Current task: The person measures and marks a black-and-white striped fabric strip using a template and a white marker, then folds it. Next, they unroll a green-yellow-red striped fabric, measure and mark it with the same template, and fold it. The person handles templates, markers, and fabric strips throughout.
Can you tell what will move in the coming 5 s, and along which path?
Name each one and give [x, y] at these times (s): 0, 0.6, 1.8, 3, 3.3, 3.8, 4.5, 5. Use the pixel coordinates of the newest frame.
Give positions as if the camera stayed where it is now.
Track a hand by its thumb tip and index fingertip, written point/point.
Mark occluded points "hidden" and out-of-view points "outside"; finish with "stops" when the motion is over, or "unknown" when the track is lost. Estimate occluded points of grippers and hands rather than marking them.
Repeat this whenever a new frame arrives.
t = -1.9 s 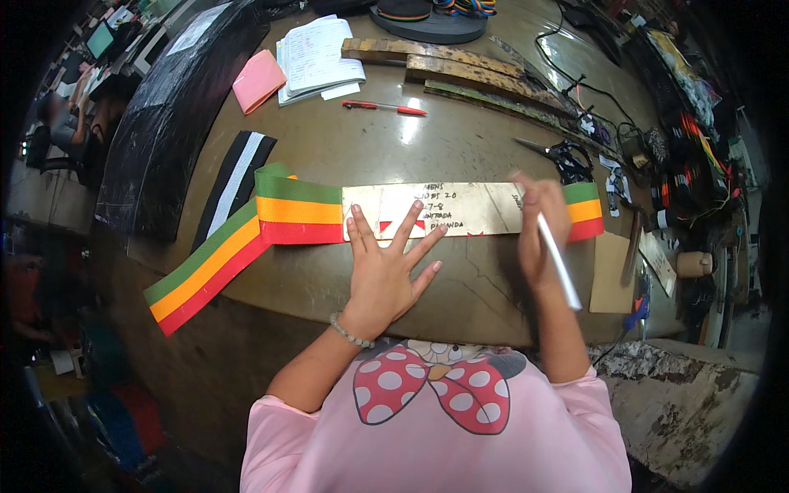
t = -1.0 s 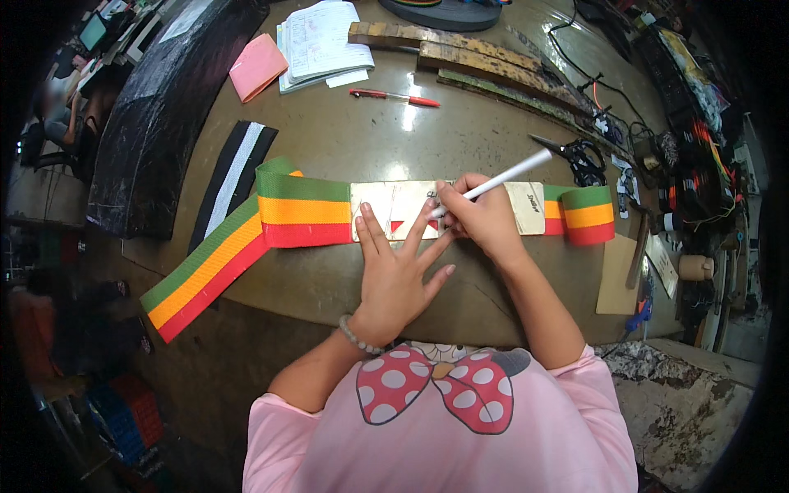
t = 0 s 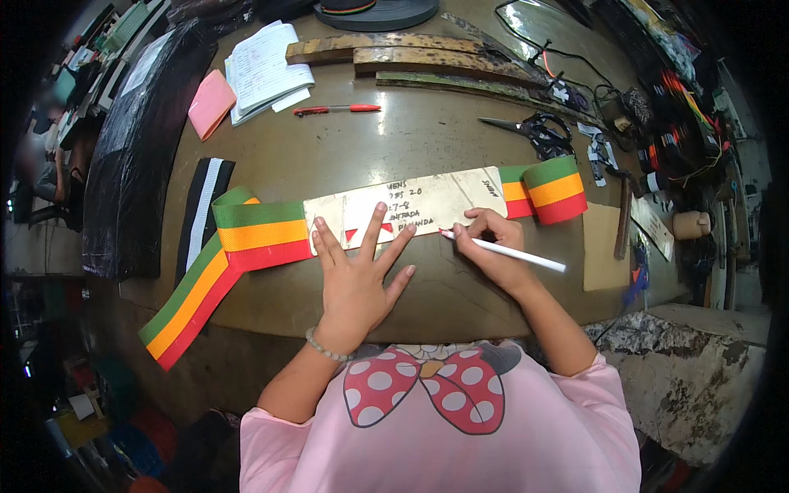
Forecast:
yellow and white cardboard template: [407, 207] [406, 203] [408, 201] [343, 272] [367, 213] [466, 218] stops
white marker pen: [505, 250] [512, 246] [526, 207] [423, 275] [416, 240] [506, 246] [544, 244] [503, 281]
long green-yellow-red fabric strip: [265, 234] [265, 234] [265, 234] [260, 238] [205, 233] [275, 228] [280, 228] [308, 224]
left hand: [409, 269]/[410, 227] [403, 271]/[404, 230] [430, 209]/[461, 183] [455, 230]/[456, 189] [311, 213]/[310, 201] [362, 237]/[368, 208] [389, 251]/[390, 220] [413, 242]/[436, 217]
right hand: [453, 230]/[470, 234] [464, 224]/[481, 235] [502, 196]/[511, 202] [395, 268]/[422, 248] [412, 231]/[408, 208] [478, 254]/[502, 221] [520, 224]/[539, 209] [465, 246]/[475, 255]

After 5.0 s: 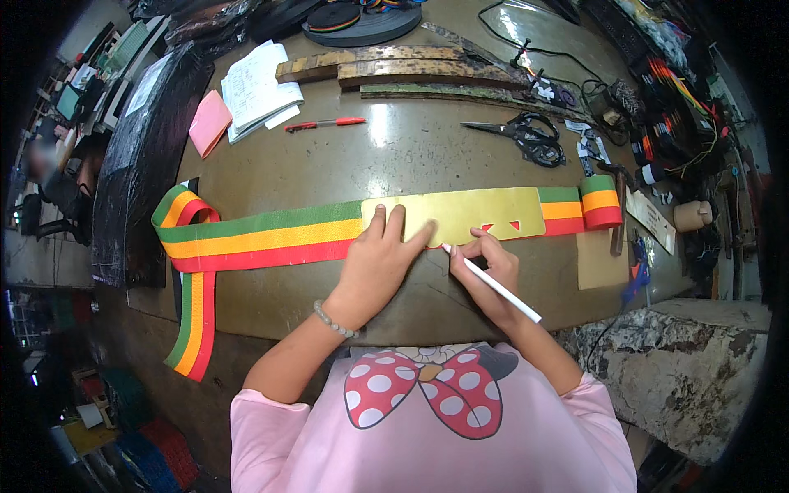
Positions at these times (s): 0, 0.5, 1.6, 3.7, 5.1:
yellow and white cardboard template: [452, 217] [454, 214] [453, 213] [484, 204] [460, 160]
white marker pen: [492, 282] [493, 258] [552, 219] [582, 204] [573, 160]
long green-yellow-red fabric strip: [302, 234] [302, 234] [302, 234] [285, 237] [318, 225]
left hand: [402, 247]/[423, 222] [404, 248]/[436, 227] [440, 240]/[475, 215] [471, 235]/[482, 197] [453, 211]/[412, 205]
right hand: [452, 250]/[462, 258] [444, 240]/[461, 252] [512, 202]/[524, 221] [565, 182]/[551, 214] [555, 228]/[569, 204]

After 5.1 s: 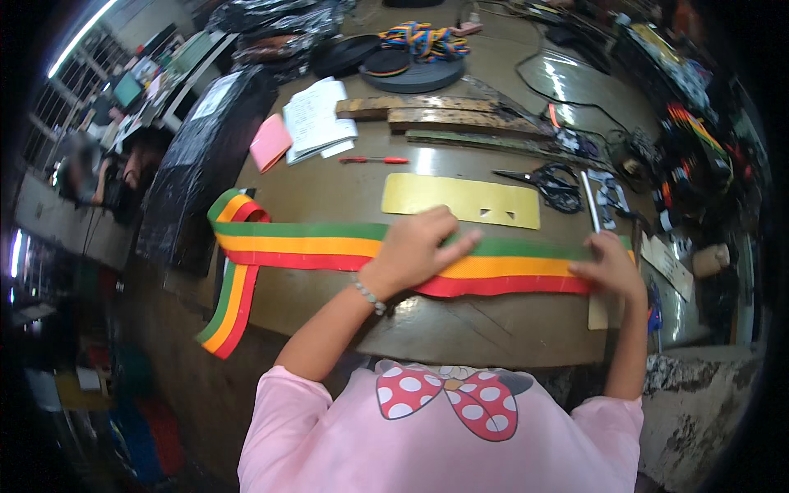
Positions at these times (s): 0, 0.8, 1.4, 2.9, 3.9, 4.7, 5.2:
long green-yellow-red fabric strip: [357, 248] [472, 191] [433, 100] [425, 112] stops
left hand: [475, 244]/[440, 237] [561, 201]/[576, 163] [514, 106]/[545, 102] [511, 124]/[537, 119] [510, 125]/[533, 121] [509, 126]/[532, 115] [507, 126]/[530, 113]
right hand: [570, 270]/[586, 249] [617, 184]/[600, 167] [564, 105]/[561, 103] [560, 128]/[557, 125] [560, 128]/[558, 127] stops

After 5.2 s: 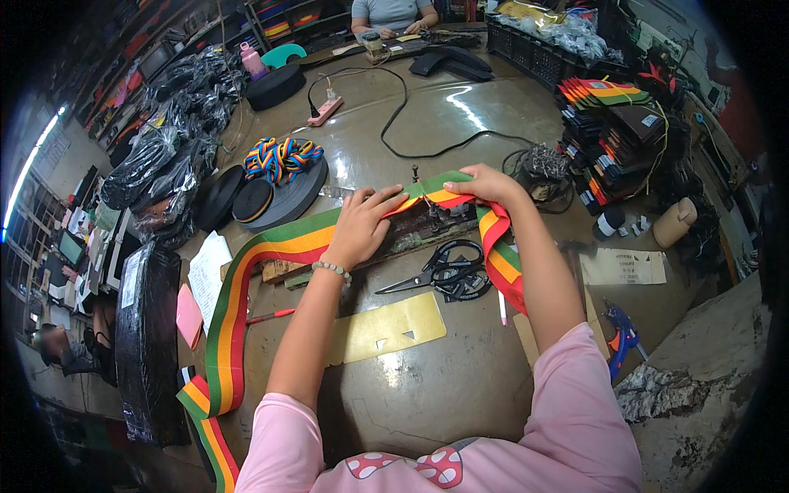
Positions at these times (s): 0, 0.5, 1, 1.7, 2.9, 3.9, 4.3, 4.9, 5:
long green-yellow-red fabric strip: [302, 242] [302, 241] [300, 241] [257, 254] [288, 292] [303, 254] stops
left hand: [384, 222]/[403, 194] [384, 223]/[403, 196] [383, 227]/[405, 203] [366, 220]/[384, 177] [392, 234]/[405, 193] [389, 217]/[410, 194] stops
right hand: [442, 188]/[448, 191] [444, 190]/[449, 192] [448, 196]/[454, 197] [542, 157]/[538, 166] [481, 196]/[441, 186] [477, 181]/[446, 183] [476, 185]/[446, 186] stops

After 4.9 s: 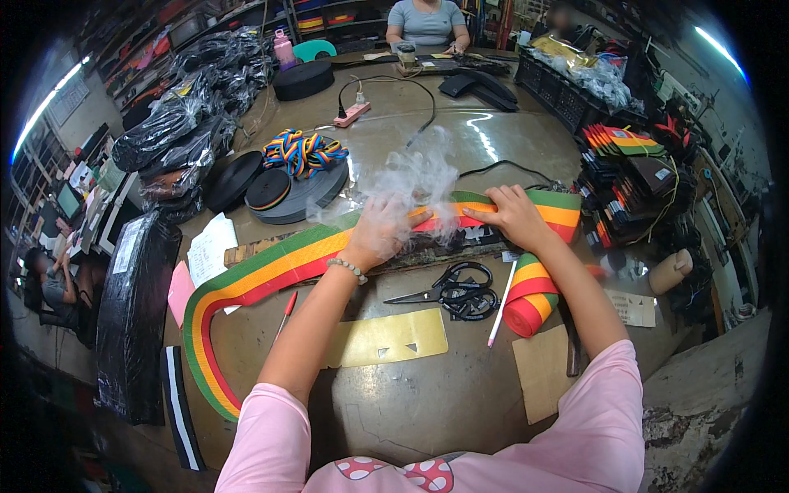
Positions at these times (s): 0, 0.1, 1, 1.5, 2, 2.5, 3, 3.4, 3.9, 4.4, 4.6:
long green-yellow-red fabric strip: [308, 253] [308, 253] [303, 257] [293, 259] [259, 276] [240, 291] [215, 350] [250, 365] [352, 360] [325, 354] [435, 276]
short green-yellow-red fabric piece: hidden hidden hidden hidden [535, 220] [554, 205] [429, 376] stops
left hand: [404, 229]/[426, 213] [404, 231]/[428, 214] [403, 232]/[426, 217] [404, 241]/[429, 219] [408, 253]/[433, 223] [411, 249]/[426, 210] [408, 289]/[330, 166] [476, 447]/[353, 432] [247, 403]/[234, 365] [443, 352]/[403, 311] [429, 311]/[409, 285]
right hand: [492, 215]/[465, 213] [492, 215]/[465, 213] [501, 217]/[462, 207] [503, 221]/[467, 219] [514, 228]/[480, 229] [541, 215]/[513, 212] [418, 413]/[394, 389] [401, 325]/[385, 297] [568, 312]/[551, 286] [521, 323]/[492, 302] [529, 281]/[513, 259]

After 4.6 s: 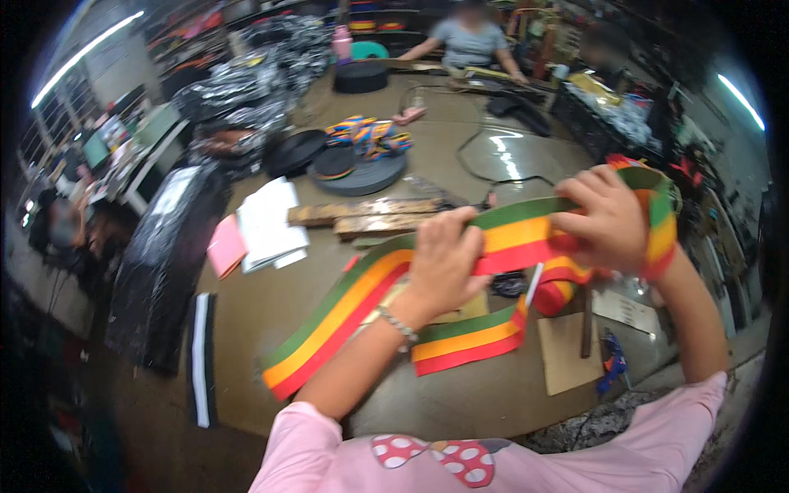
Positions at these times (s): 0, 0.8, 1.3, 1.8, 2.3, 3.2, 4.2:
long green-yellow-red fabric strip: [499, 239] [406, 208] [403, 212] [403, 223] [399, 223] [379, 224] [347, 223]
left hand: [484, 275]/[476, 247] [457, 218]/[480, 203] [459, 223]/[481, 206] [462, 228]/[479, 211] [461, 227]/[481, 211] [458, 229]/[478, 211] [456, 238]/[470, 219]
right hand: [568, 248]/[562, 225] [539, 213]/[510, 204] [539, 215]/[510, 207] [534, 212]/[510, 211] [534, 216]/[510, 213] [536, 223]/[511, 215] [548, 228]/[523, 228]

